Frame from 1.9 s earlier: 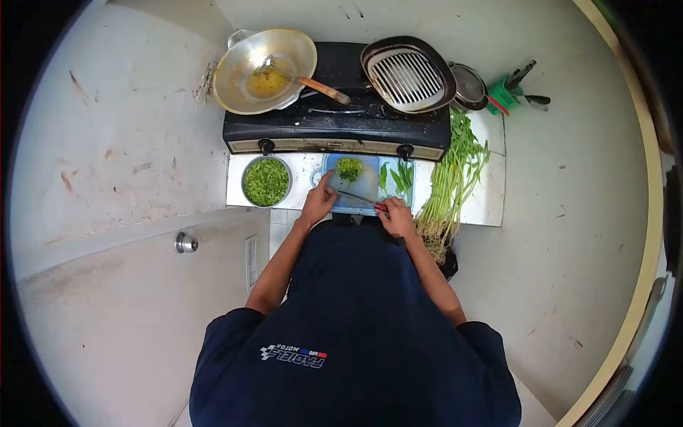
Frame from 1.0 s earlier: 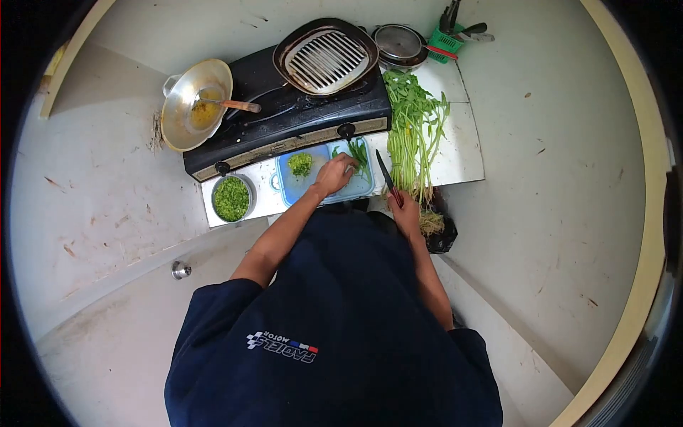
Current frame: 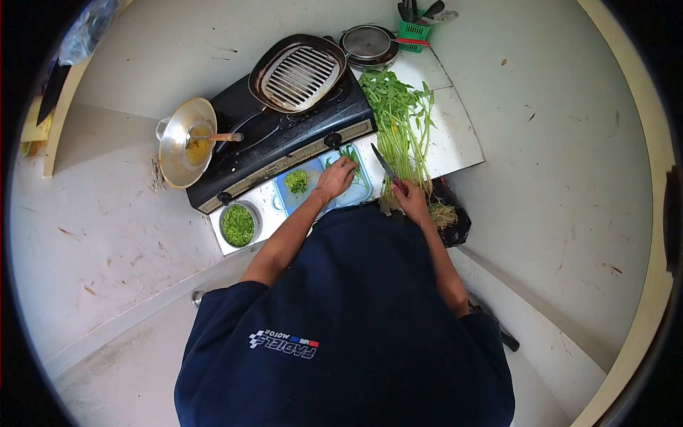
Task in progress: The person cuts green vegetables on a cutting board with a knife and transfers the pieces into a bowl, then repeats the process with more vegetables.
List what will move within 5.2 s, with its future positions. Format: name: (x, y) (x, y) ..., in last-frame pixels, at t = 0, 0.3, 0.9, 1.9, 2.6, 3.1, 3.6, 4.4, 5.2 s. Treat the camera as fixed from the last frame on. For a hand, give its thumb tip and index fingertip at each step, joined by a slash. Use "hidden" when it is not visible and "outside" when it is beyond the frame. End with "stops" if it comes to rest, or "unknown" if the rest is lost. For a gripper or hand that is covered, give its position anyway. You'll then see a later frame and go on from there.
red-handled kitchen knife: (390, 172) (390, 167) (389, 170) (337, 197) (307, 198) (297, 202) (295, 214) (299, 183) (307, 181)
small bunch of green stems: hidden (348, 156) (342, 153) (283, 208) (270, 200) (271, 197) (273, 204) (280, 193) (293, 199)
left hand: (352, 175)/(356, 170) (354, 174)/(359, 172) (351, 166)/(352, 162) (284, 211)/(283, 209) (270, 204)/(271, 202) (271, 200)/(274, 192) (271, 212)/(274, 197) (279, 202)/(282, 191) (290, 207)/(293, 198)
right hand: (393, 186)/(399, 188) (393, 183)/(398, 185) (393, 186)/(398, 188) (350, 206)/(357, 203) (320, 202)/(323, 197) (302, 210)/(309, 206) (293, 220)/(301, 217) (301, 198)/(305, 202) (315, 194)/(320, 199)

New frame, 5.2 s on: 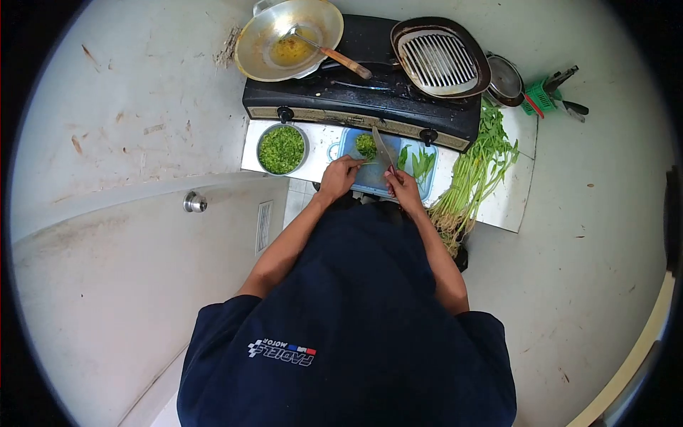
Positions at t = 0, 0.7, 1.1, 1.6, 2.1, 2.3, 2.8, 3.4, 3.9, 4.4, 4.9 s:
red-handled kitchen knife: (385, 155) (375, 171) (370, 175) (370, 172) (373, 171) (374, 172) (368, 168) (371, 176) (371, 174) (366, 173) (372, 174)
small bunch of green stems: (363, 162) (350, 172) (346, 169) (348, 168) (350, 167) stops
left hand: (355, 168)/(363, 161) (345, 179)/(346, 172) (341, 176)/(342, 163) (346, 175)/(351, 163) (345, 178)/(353, 163) (345, 178)/(354, 162) stops
right hand: (386, 172)/(386, 178) (381, 185)/(385, 184) (379, 188)/(384, 187) (380, 186)/(387, 183) (384, 185)/(390, 181) (385, 187)/(392, 183) (377, 181)/(383, 177) (380, 190)/(386, 185) stops

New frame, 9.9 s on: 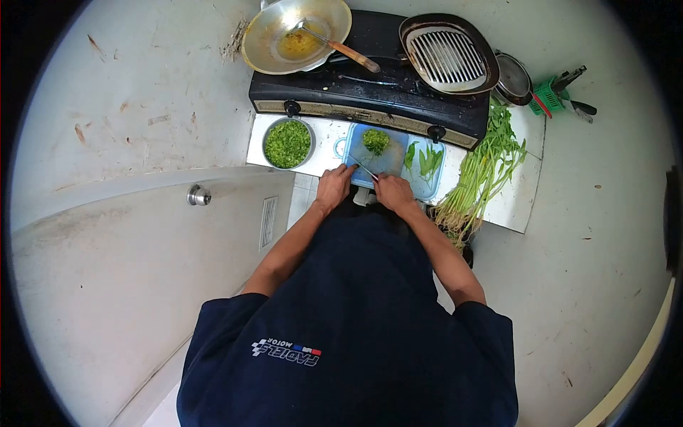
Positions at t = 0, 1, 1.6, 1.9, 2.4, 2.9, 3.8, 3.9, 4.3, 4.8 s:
right hand: (375, 181)/(385, 184) (383, 181)/(391, 182) (374, 182)/(383, 183) (389, 187)/(397, 188) (379, 187)/(388, 188) (388, 186)/(397, 186) (377, 184)/(385, 186) (383, 188)/(391, 190) (381, 189)/(391, 187) (374, 187)/(385, 187)

